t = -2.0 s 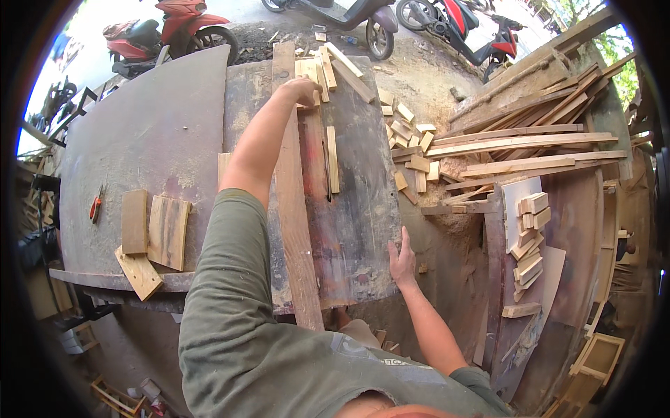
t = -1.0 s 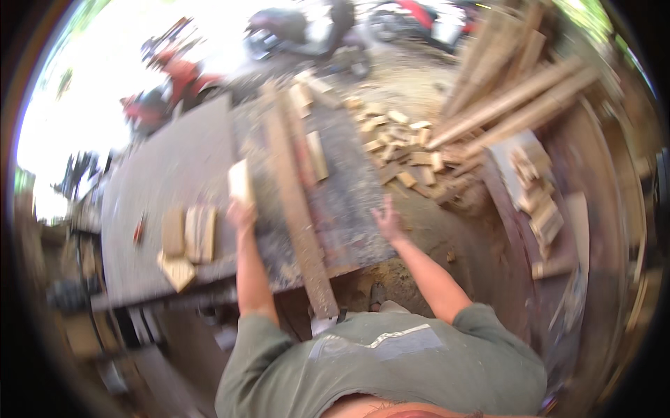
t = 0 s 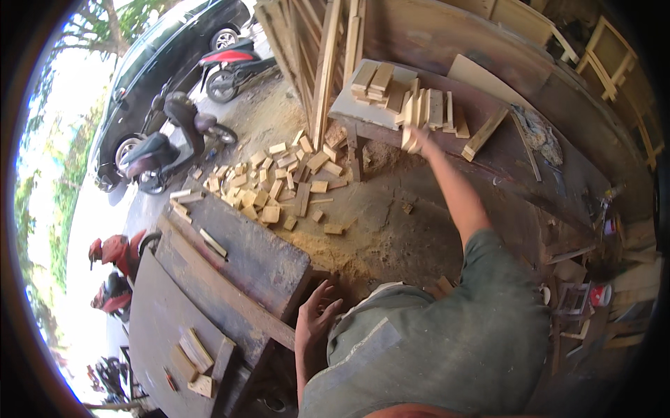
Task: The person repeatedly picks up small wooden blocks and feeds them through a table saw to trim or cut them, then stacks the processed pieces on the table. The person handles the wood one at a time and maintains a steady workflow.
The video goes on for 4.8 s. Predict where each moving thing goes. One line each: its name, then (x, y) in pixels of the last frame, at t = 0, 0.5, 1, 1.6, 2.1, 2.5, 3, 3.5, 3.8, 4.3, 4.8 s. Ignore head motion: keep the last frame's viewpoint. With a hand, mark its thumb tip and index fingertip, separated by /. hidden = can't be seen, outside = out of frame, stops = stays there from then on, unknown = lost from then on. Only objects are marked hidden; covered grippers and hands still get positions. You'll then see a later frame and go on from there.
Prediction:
wide wooden block with dark grain: (197, 350) (197, 350) (198, 340) (186, 339) (261, 300) (268, 286) (277, 275) (265, 284) (260, 278) (241, 263) (226, 249)
left hand: (342, 299)/(329, 278) (290, 330)/(279, 321) (213, 334)/(195, 339) (184, 342)/(189, 333) (260, 307)/(268, 296) (270, 310)/(271, 308) (283, 312)/(277, 311) (292, 305)/(265, 289) (282, 302)/(259, 282) (260, 287)/(240, 268) (243, 272)/(226, 254)
right hand: (412, 126)/(422, 122) (393, 251)/(397, 248) (378, 230)/(383, 229) (381, 280)/(385, 270) (283, 290)/(281, 274) (289, 281)/(284, 261) (313, 282)/(289, 263) (303, 282)/(281, 269) (298, 274)/(274, 264) (277, 256)/(255, 249) (258, 243)/(239, 236)

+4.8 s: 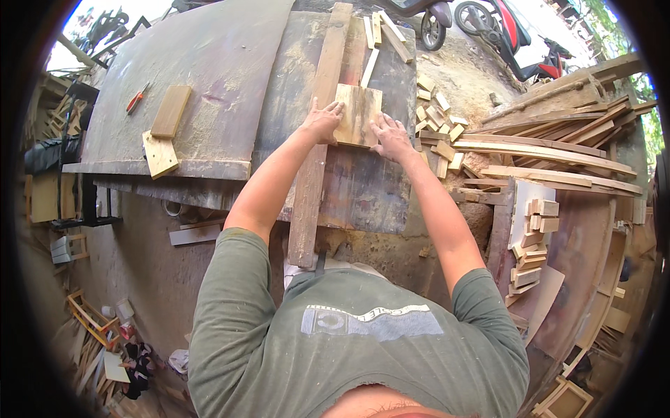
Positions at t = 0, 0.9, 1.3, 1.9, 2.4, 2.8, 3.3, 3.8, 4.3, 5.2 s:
wide wooden block with dark grain: (357, 115) (382, 77) (400, 82) (336, 182) (340, 149) (340, 144) (340, 132) (341, 113) (345, 97) (355, 41)
narrow cut wooden block: hidden (355, 73) (360, 37) (296, 67) (280, 105) stops
left hand: (332, 143)/(343, 110) (344, 98)/(353, 71) (356, 56)/(370, 46) (293, 68)/(292, 63) (328, 174)/(335, 141) (326, 169)/(337, 143) (324, 156)/(336, 126) (327, 144)/(338, 109) (331, 126)/(342, 93) (347, 61)/(366, 51)
right hand: (374, 148)/(373, 120) (395, 103)/(390, 82) (399, 107)/(410, 91) (336, 221)/(345, 193) (342, 185)/(345, 159) (342, 179)/(344, 153) (390, 165)/(414, 155) (389, 169)/(412, 165) (390, 170)/(412, 166) (396, 177)/(416, 173)

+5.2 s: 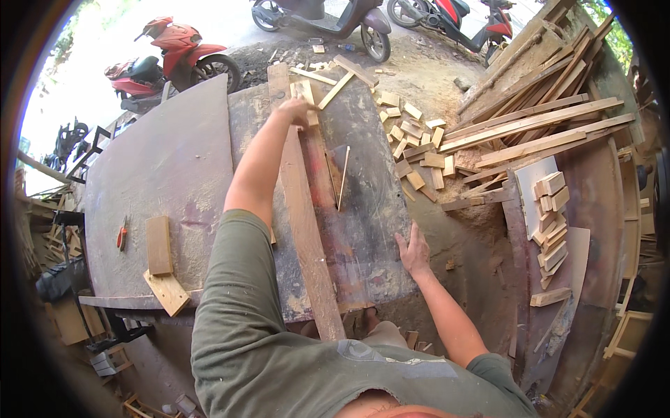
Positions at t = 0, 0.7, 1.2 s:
wide wooden block with dark grain: (305, 103) (240, 178) (248, 214)
left hand: (305, 130)/(320, 109) (255, 189)/(238, 172) (268, 234)/(242, 213)

